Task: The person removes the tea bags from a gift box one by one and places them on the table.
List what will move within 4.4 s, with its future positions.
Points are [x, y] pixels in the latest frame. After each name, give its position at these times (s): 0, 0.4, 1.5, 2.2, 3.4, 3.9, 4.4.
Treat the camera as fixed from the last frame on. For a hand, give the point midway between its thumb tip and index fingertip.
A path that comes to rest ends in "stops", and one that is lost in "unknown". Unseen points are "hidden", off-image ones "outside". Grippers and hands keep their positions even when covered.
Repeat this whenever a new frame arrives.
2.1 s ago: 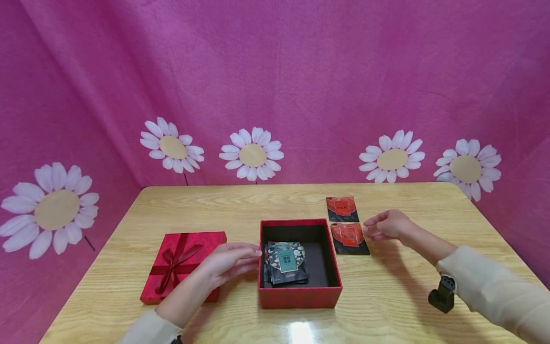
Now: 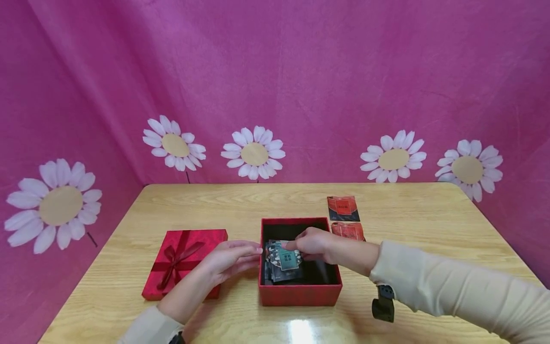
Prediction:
tea bag with teal label: [286, 261] [284, 262] [274, 249] [272, 252] [287, 251] [307, 246] [328, 244]
right hand: [293, 243] [293, 245] [274, 238] [274, 246] [296, 236] [313, 231] [334, 231]

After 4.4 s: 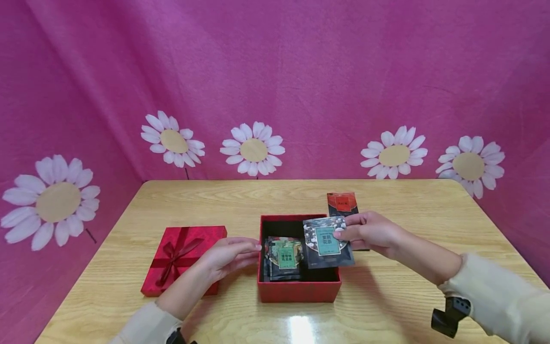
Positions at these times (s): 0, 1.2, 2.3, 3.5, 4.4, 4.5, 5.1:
tea bag with teal label: [327, 242] [364, 266] [360, 274] [359, 279] stops
right hand: [334, 228] [368, 253] [371, 260] [323, 220] [297, 239] [296, 241] [290, 241]

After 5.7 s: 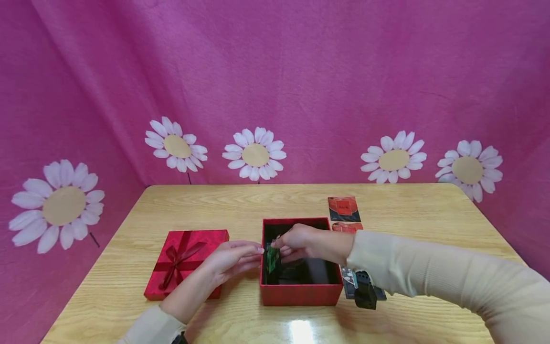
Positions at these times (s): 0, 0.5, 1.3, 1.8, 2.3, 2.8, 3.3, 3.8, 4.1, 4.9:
tea bag with green label: [272, 260] [273, 257] [291, 252] [306, 240] [327, 223] [352, 211] [370, 201] [378, 201] stops
right hand: [276, 244] [278, 248] [301, 239] [315, 223] [338, 208] [362, 201] [378, 192] [385, 192] [387, 196] [388, 200]

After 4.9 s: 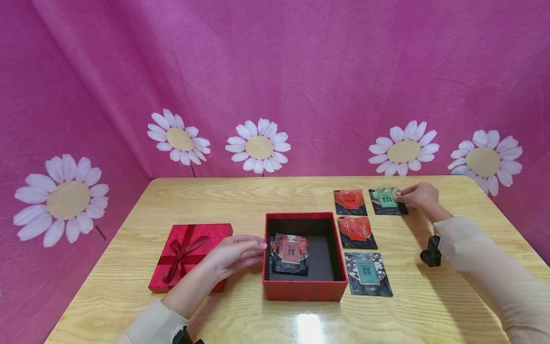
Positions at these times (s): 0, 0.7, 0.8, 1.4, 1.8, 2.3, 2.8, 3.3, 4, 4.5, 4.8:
tea bag with pink label: [290, 254] [290, 254] [290, 254] [290, 254] [290, 254] [290, 254] [290, 254] [288, 259] [281, 254] [270, 253] [274, 249]
right hand: [396, 195] [392, 187] [389, 186] [364, 187] [348, 191] [320, 200] [302, 223] [300, 239] [292, 234] [279, 233] [277, 240]

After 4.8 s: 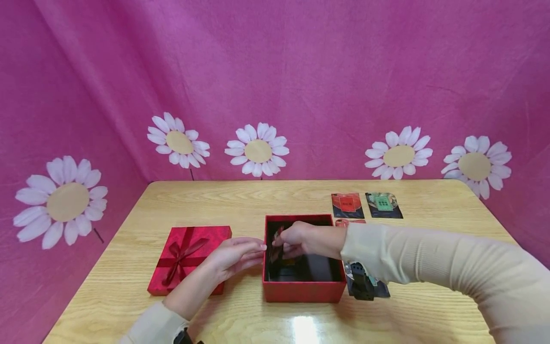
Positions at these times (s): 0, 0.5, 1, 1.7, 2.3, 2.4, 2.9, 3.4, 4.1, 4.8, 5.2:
tea bag with pink label: [277, 247] [282, 240] [292, 237] [314, 227] [342, 227] [349, 226] [377, 222] [394, 227] [395, 236] [389, 239] [389, 239]
right hand: [277, 242] [285, 234] [297, 227] [322, 211] [348, 214] [354, 214] [384, 213] [400, 217] [404, 231] [400, 216] [372, 207]

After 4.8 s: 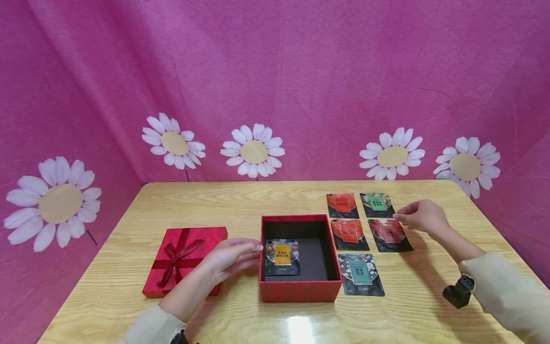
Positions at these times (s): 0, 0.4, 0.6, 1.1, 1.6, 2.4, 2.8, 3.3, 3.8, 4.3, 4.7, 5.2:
tea bag with yellow label: [282, 257] [282, 257] [282, 257] [282, 257] [282, 257] [282, 257] [281, 256] [280, 256] [277, 252] [272, 250] [273, 245] [277, 239]
right hand: [394, 216] [366, 207] [352, 205] [324, 205] [297, 218] [293, 236] [293, 236] [294, 236] [284, 236] [273, 239] [278, 237] [283, 228]

